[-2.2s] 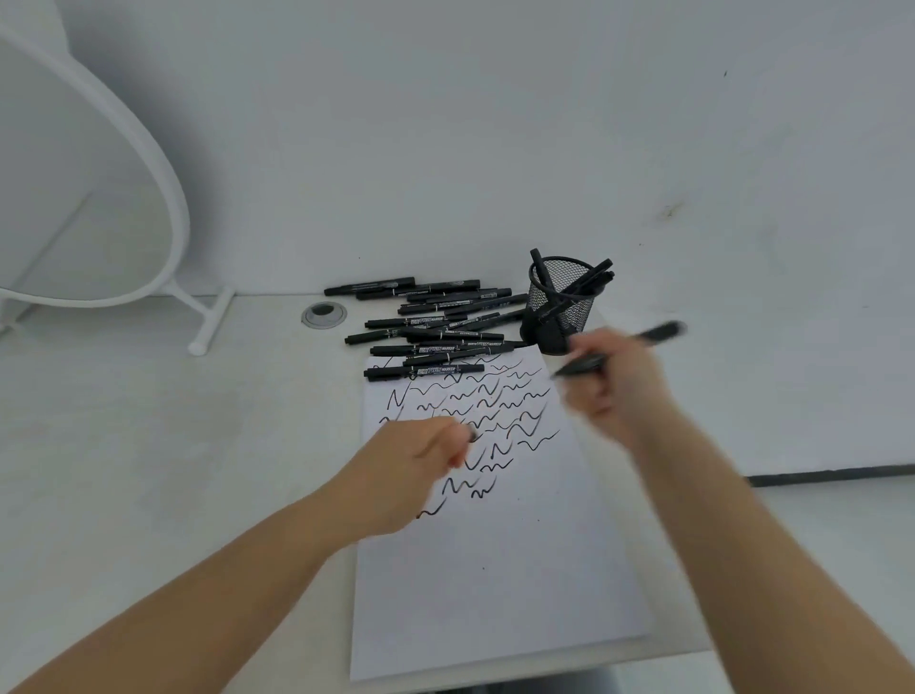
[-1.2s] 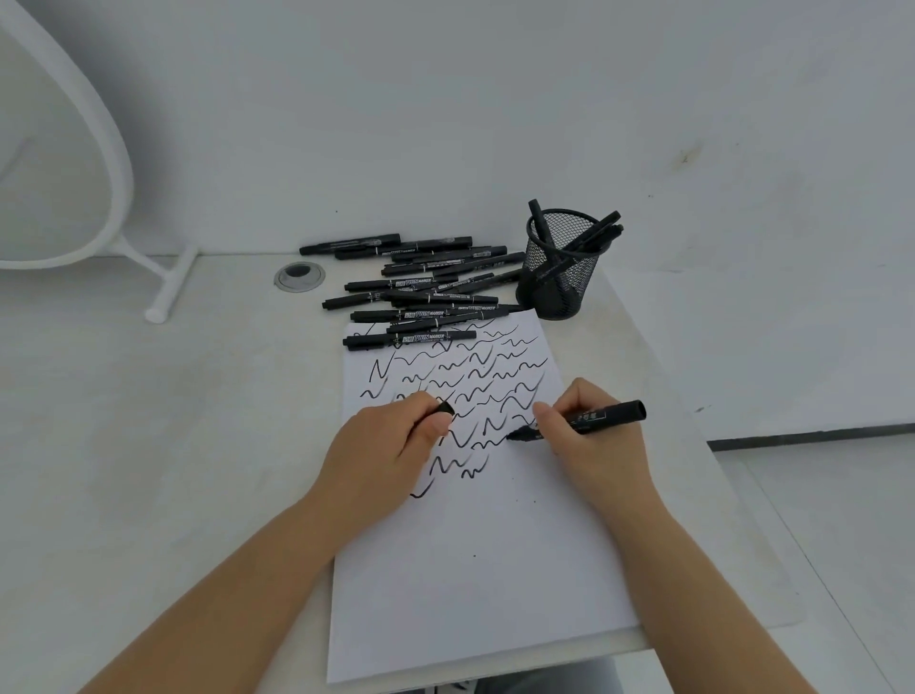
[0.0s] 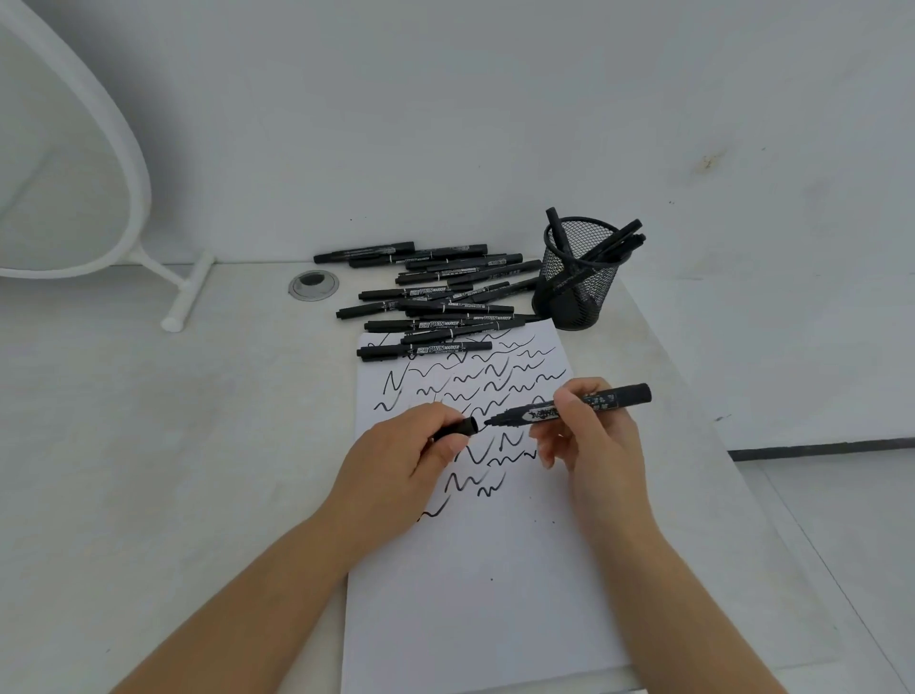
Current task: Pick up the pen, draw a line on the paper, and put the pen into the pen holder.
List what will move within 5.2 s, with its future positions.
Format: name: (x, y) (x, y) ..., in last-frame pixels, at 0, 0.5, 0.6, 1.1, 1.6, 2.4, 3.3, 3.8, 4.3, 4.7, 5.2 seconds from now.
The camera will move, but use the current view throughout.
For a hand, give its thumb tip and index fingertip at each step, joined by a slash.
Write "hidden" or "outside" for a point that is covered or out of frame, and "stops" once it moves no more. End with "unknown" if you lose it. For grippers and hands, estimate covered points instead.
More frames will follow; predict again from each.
black marker pen: (569, 408) (531, 416) (531, 417) (530, 424) (520, 425) (526, 369) (608, 227) (595, 249) stops
black marker pen: (422, 255) (422, 255) (422, 255) (422, 255) (422, 255) (422, 255) (422, 255) (435, 266) (438, 242) (564, 267) (596, 439)
left hand: (458, 432)/(467, 440) (466, 437)/(471, 442) (466, 437)/(469, 441) (459, 440)/(454, 459) (459, 448)/(437, 477) (497, 352)/(472, 375) (442, 230)/(446, 230) (456, 253)/(449, 251) (460, 243)/(449, 250) (580, 284)/(555, 291) (542, 447)/(491, 443)
right hand: (555, 397)/(553, 404) (512, 404)/(525, 420) (511, 404)/(526, 420) (509, 420)/(518, 430) (500, 426)/(508, 429) (519, 379)/(522, 351) (602, 208)/(611, 175) (587, 236)/(586, 212) (620, 250)/(628, 211) (581, 276)/(568, 262) (571, 372)/(565, 416)

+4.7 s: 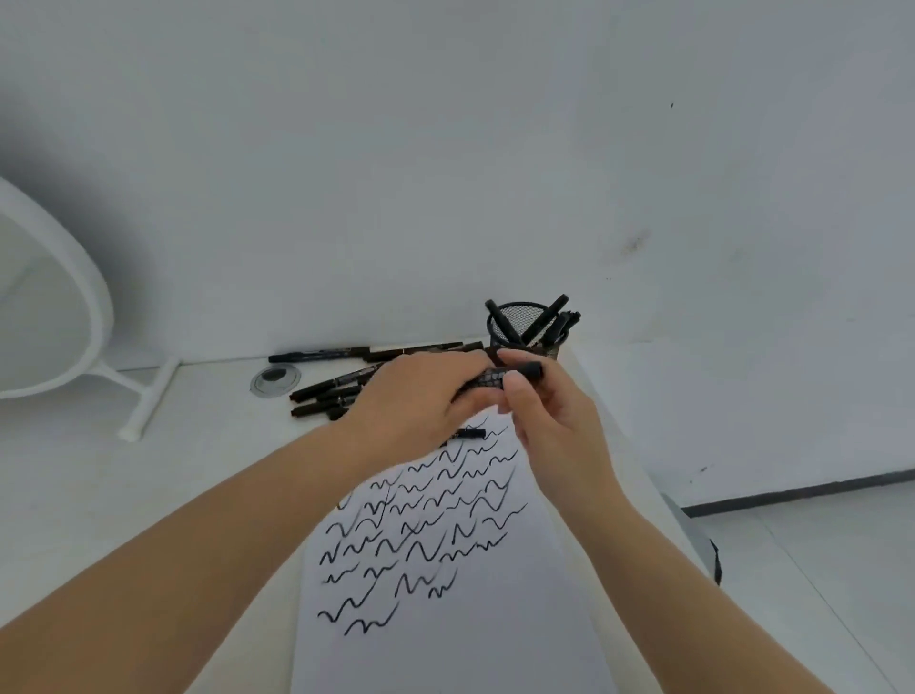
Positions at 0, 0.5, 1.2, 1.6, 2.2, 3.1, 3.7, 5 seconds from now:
black marker pen: (472, 381) (503, 568) (525, 553) (538, 563) (556, 549) (459, 550) (435, 556) (416, 556)
left hand: (505, 381)/(485, 388) (470, 555)/(431, 547) (381, 541)/(365, 572) (386, 539)/(379, 566) (394, 543)/(384, 568) (403, 554)/(409, 556) (394, 550)/(397, 545) (376, 552)/(387, 584)
right hand: (505, 374)/(491, 363) (502, 469)/(493, 519) (495, 507)/(490, 516) (516, 521)/(529, 546) (537, 499)/(545, 501) (468, 506)/(470, 513) (453, 515)/(460, 530) (432, 525)/(430, 541)

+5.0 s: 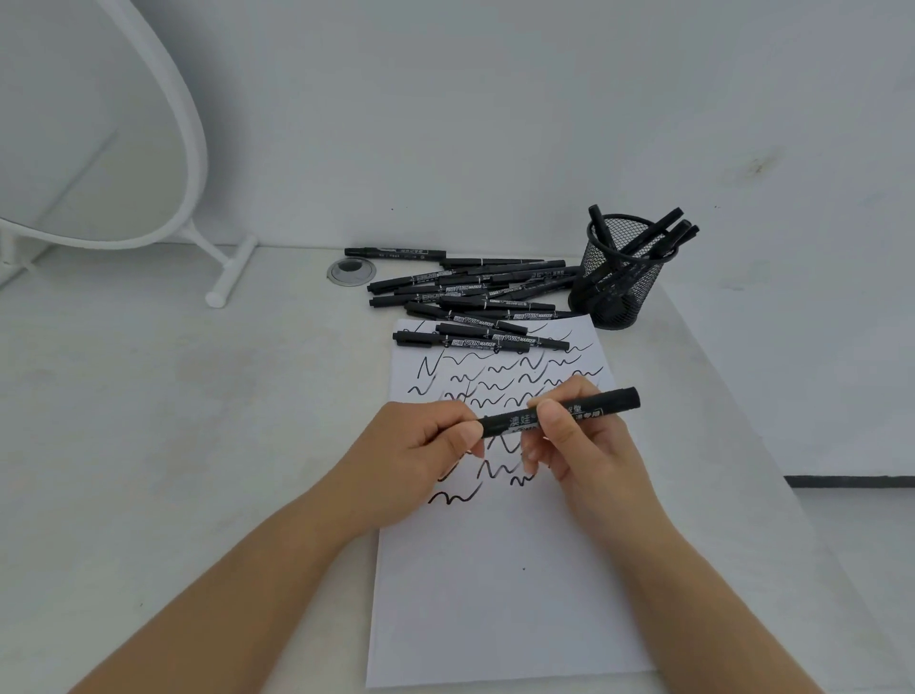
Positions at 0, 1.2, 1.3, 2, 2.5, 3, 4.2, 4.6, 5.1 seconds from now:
black marker pen: (550, 412) (680, 172) (674, 188) (639, 233) hidden hidden hidden hidden hidden
black marker pen: (396, 253) (396, 253) (396, 253) (395, 256) (413, 231) (564, 336) (678, 426) (667, 430) (704, 401)
left hand: (475, 424)/(483, 456) (409, 247)/(414, 254) (385, 250)/(390, 248) (369, 254)/(374, 242) (386, 229)/(387, 226) (520, 353)/(530, 361) (520, 405)/(519, 438) (524, 425)/(526, 451) (522, 423)/(522, 438)
right hand: (536, 406)/(535, 420) (677, 161)/(686, 146) (676, 175)/(692, 150) (629, 234)/(626, 214) (624, 237)/(622, 211) (570, 311)/(554, 345) (657, 414)/(668, 426) (648, 416)/(652, 432) (673, 390)/(687, 383)

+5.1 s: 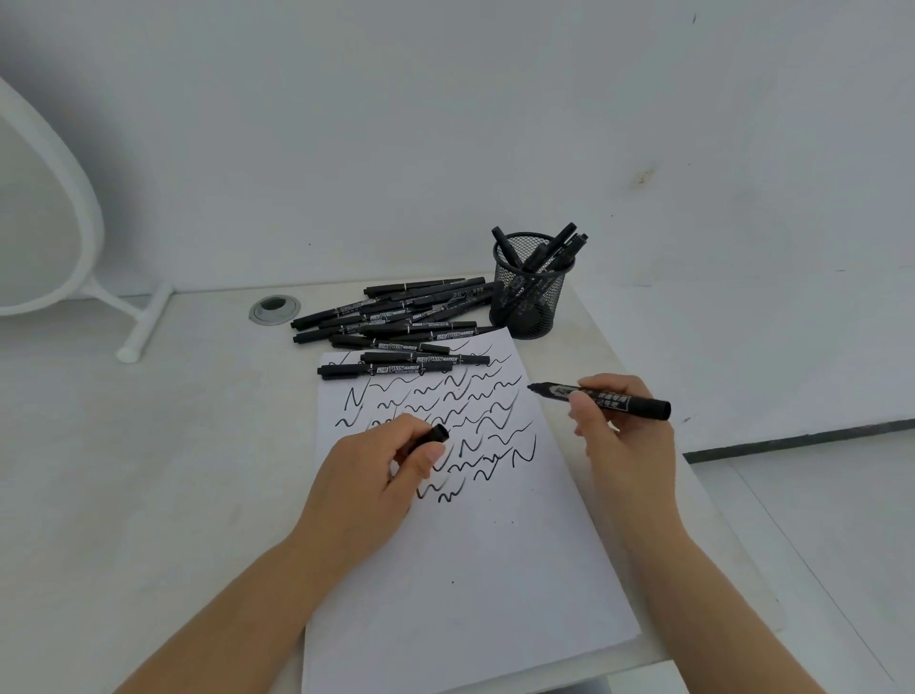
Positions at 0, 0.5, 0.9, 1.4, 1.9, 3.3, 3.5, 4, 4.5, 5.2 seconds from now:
black marker pen: (600, 399) (537, 403) (501, 419) (487, 423) (492, 421) (510, 263) (563, 193) (548, 223) (542, 255) hidden
black marker pen: (429, 292) (429, 292) (429, 292) (429, 292) (429, 292) (429, 292) (429, 292) (429, 292) (433, 288) (419, 232)
left hand: (439, 442)/(439, 457) (435, 439)/(439, 442) (442, 449)/(442, 447) (440, 446)/(439, 449) (433, 440)/(429, 453) (426, 305)/(421, 317) (386, 286)/(392, 296) (408, 281)/(409, 286) (422, 284)/(414, 281) (384, 253)/(386, 257)
right hand: (572, 393)/(579, 386) (546, 389)/(527, 403) (517, 403)/(508, 417) (497, 404)/(496, 423) (496, 406)/(496, 424) (502, 282)/(500, 268) (557, 192)/(565, 173) (547, 229)/(548, 181) (543, 256)/(534, 250) (495, 288)/(481, 284)

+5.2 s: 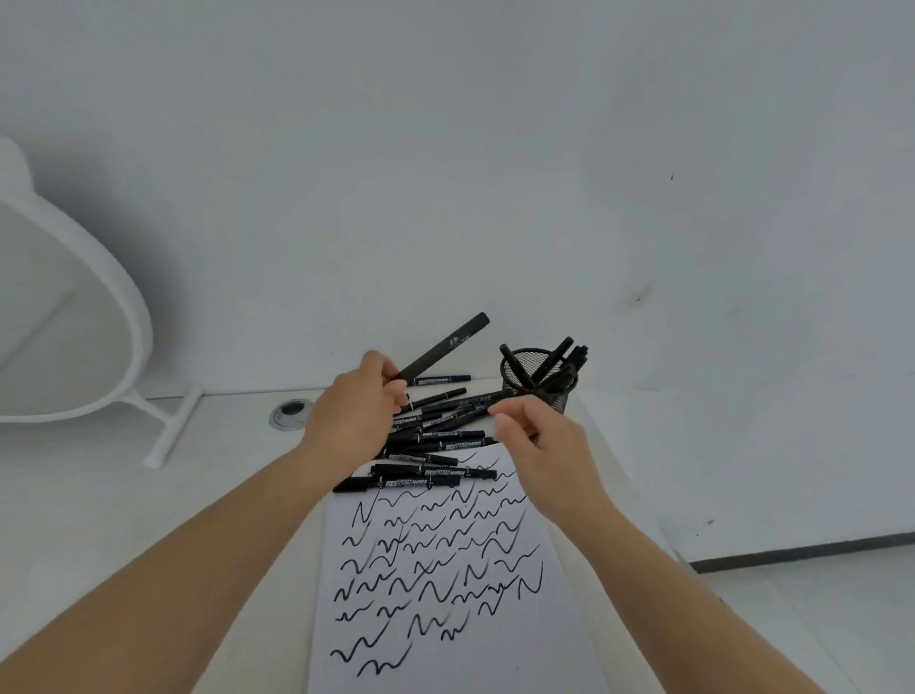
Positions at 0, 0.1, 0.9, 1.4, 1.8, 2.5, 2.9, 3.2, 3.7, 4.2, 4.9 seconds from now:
black marker pen: (430, 356) (447, 384) (483, 590) (531, 603) (522, 587) (401, 660) (420, 641) (443, 613) (426, 616) (425, 615) (419, 617)
left hand: (397, 374)/(400, 378) (405, 408)/(410, 412) (419, 608)/(410, 688) (327, 584)/(337, 629) (338, 573)/(350, 607) (327, 576)/(341, 595) (332, 582)/(342, 598) (352, 604)/(356, 606) (366, 624)/(371, 622) (361, 624)/(372, 615) (357, 626)/(369, 642)
right hand: (500, 414)/(486, 410) (476, 418)/(461, 417) (491, 533)/(481, 586) (528, 570)/(511, 603) (509, 561)/(501, 583) (374, 648)/(382, 657) (390, 631)/(400, 637) (422, 603)/(421, 602) (432, 599)/(411, 610) (425, 593)/(405, 606) (423, 596)/(399, 613)

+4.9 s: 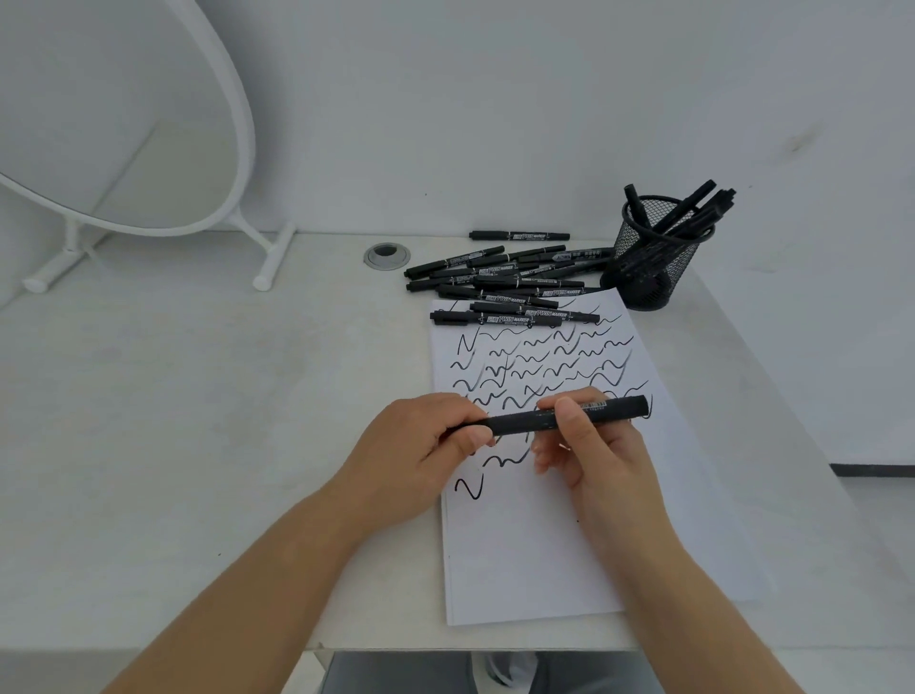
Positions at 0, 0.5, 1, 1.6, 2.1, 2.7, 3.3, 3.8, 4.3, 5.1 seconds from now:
black marker pen: (552, 418) (565, 359) (735, 174) (711, 182) (682, 210) hidden hidden hidden hidden hidden
black marker pen: (549, 259) (549, 259) (549, 259) (549, 259) (547, 250) (604, 243) (573, 322) (640, 255) (513, 300) (511, 282)
left hand: (484, 424)/(491, 441) (535, 335)/(524, 348) (551, 196)/(544, 204) (540, 255)/(539, 250) (539, 249)/(534, 243) (561, 262)/(575, 276) (512, 365)/(497, 412) (415, 329)/(412, 367) (419, 297)/(429, 312) (434, 317)/(431, 318)
right hand: (555, 402)/(532, 413) (584, 362)/(575, 357) (710, 172)/(718, 146) (695, 171)/(741, 108) (665, 192)/(656, 191) (633, 211)/(622, 258) (539, 303)/(538, 342) (622, 225)/(602, 259) (486, 289)/(489, 304) (488, 274)/(483, 278)

